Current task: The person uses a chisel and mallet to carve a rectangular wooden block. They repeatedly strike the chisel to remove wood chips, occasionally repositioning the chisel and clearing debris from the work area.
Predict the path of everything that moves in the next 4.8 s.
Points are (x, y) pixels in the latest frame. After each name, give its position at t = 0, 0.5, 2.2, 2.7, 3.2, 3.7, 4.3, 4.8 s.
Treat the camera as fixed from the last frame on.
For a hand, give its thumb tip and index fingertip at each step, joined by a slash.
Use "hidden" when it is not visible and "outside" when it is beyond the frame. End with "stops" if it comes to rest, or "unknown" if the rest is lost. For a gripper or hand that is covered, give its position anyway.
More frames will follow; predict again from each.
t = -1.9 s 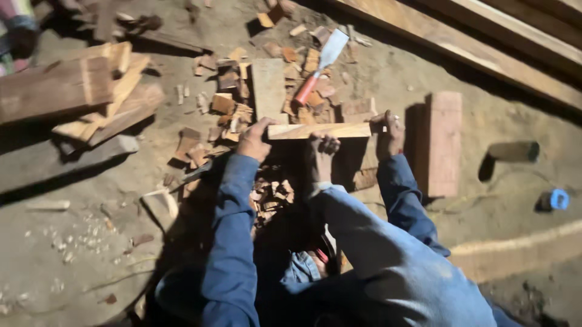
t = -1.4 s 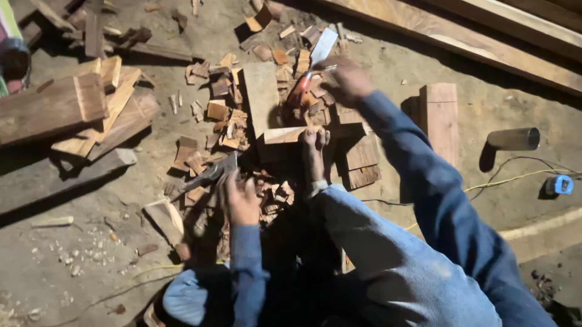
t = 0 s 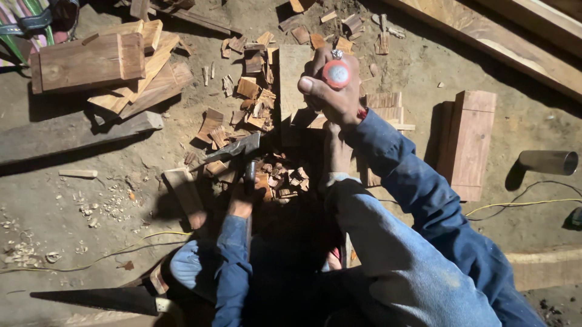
red-handled chisel: (336, 75) (329, 78) (292, 99) (290, 109) (288, 108) (286, 108) (287, 113) (289, 113)
metal-headed adze hammer: (238, 149) (238, 150) hidden outside (279, 187) (260, 178) outside (183, 266)
right hand: (304, 81)/(320, 86) (292, 85)/(312, 88) (265, 111)/(275, 93) (276, 104)/(269, 90) (266, 116)/(261, 88) (265, 108)/(265, 104) (265, 124)/(273, 111) (275, 124)/(273, 101)

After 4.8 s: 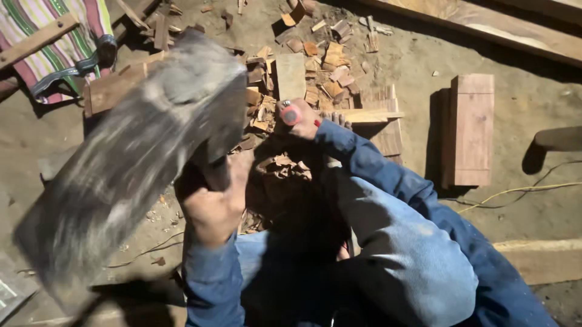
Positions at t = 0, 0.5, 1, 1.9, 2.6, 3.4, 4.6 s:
red-handled chisel: (291, 115) (289, 159) (313, 64) (303, 62) (289, 91) hidden (287, 109)
metal-headed adze hammer: (141, 154) (233, 133) (196, 216) (178, 207) (57, 224) (251, 108) (50, 222)
left hand: (248, 162)/(239, 150) (272, 161)/(265, 157) (248, 170)/(242, 168) (235, 168)/(221, 167) (152, 168)/(148, 155) (237, 150)/(228, 137) (159, 170)/(154, 155)
right hand: (280, 127)/(275, 107) (286, 159)/(276, 147) (283, 70)/(299, 73) (271, 73)/(291, 78) (268, 101)/(278, 92) (272, 111)/(274, 85) (277, 120)/(270, 99)

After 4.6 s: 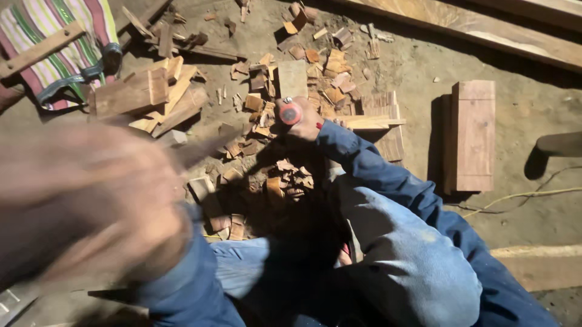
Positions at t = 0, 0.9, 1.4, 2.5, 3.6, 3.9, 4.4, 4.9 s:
red-handled chisel: (290, 114) (296, 121) hidden (308, 67) (292, 93) (285, 90) (297, 64) (308, 62)
metal-headed adze hammer: (55, 232) (249, 126) (251, 148) (186, 222) (222, 110) (118, 94) (145, 212) (154, 201)
left hand: (164, 178)/(159, 163) (271, 161)/(265, 154) (260, 153)/(251, 139) (245, 174)/(229, 175) (226, 123)/(223, 110) (205, 150)/(196, 139) (205, 172)/(179, 164) (216, 158)/(203, 162)
right hand: (281, 125)/(273, 104) (278, 129)/(272, 112) (276, 129)/(275, 120) (283, 74)/(297, 73) (268, 107)/(276, 89) (272, 108)/(278, 95) (267, 77)/(288, 75) (277, 73)/(296, 74)

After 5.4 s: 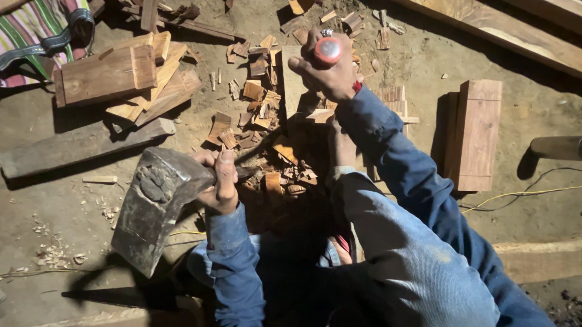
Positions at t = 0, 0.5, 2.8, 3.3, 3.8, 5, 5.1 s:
light wooden block with tenon: (323, 115) (323, 115) (323, 115) (323, 115) (323, 115) (347, 115) (346, 116)
red-handled chisel: (328, 51) (321, 63) (295, 99) (299, 102) hidden (415, 100) (416, 96)
metal-headed adze hammer: (159, 202) (147, 202) (153, 104) (242, 98) (263, 117) hidden hidden
left hand: (227, 156)/(210, 159) (224, 161)/(206, 160) (242, 173)/(233, 154) (262, 151)/(248, 144) (254, 140)/(245, 134) (286, 93)/(285, 102) (299, 94)/(293, 94)
right hand: (289, 61)/(311, 64) (289, 77)/(307, 74) (281, 112)/(271, 75) (282, 108)/(276, 89) (278, 119)/(275, 98) (395, 102)/(394, 107) (395, 99)/(395, 104)

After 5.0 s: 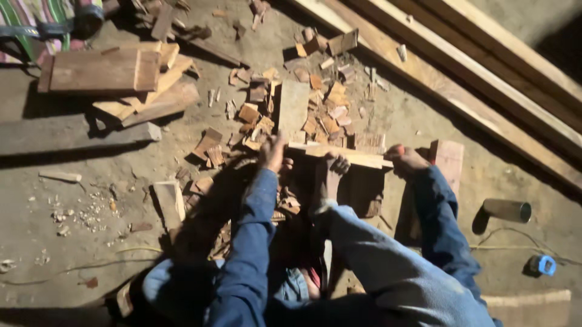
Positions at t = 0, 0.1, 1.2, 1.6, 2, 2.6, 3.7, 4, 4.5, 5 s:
light wooden block with tenon: (340, 155) (339, 156) (362, 156) stops
red-handled chisel: (397, 153) (398, 150) (405, 97) (321, 95) (322, 96) (321, 94) (292, 122) (289, 120) (303, 130) (324, 97)
metal-headed adze hammer: hidden hidden (224, 202) (221, 205) (227, 203) (226, 205) (231, 119) (76, 100) (203, 146) (147, 232)
left hand: (286, 126)/(283, 134) (298, 129)/(291, 128) (253, 201)/(242, 187) (245, 224)/(224, 201) (244, 228)/(227, 206) (243, 222)/(234, 211) (256, 168)/(242, 163) (221, 167)/(214, 163) (252, 182)/(236, 166) (227, 183)/(211, 184)
right hand: (380, 152)/(378, 156) (380, 149)/(379, 153) (386, 121)/(388, 100) (301, 104)/(305, 99) (293, 97)/(306, 103) (291, 98)/(303, 101) (269, 127)/(278, 101) (265, 127)/(275, 112) (282, 126)/(294, 119) (291, 98)/(305, 106)

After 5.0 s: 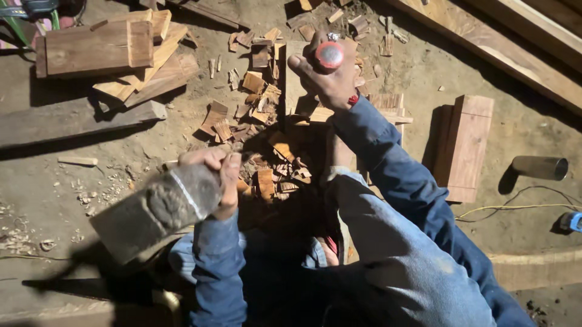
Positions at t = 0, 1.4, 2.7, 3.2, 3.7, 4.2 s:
red-handled chisel: (329, 55) (308, 98) (298, 106) (308, 111) (337, 94) (324, 98)
metal-headed adze hammer: (159, 211) (236, 107) (183, 143) (228, 138) (204, 159) (185, 234)
left hand: (233, 158)/(217, 159) (266, 111)/(269, 83) (262, 127)/(266, 106) (264, 126)/(259, 108) (272, 146)/(262, 118) (270, 187)/(242, 165)
right hand: (293, 59)/(309, 68) (284, 99)/(279, 77) (284, 119)/(284, 94) (281, 116)/(281, 86) (301, 105)/(312, 98) (290, 99)/(312, 104)

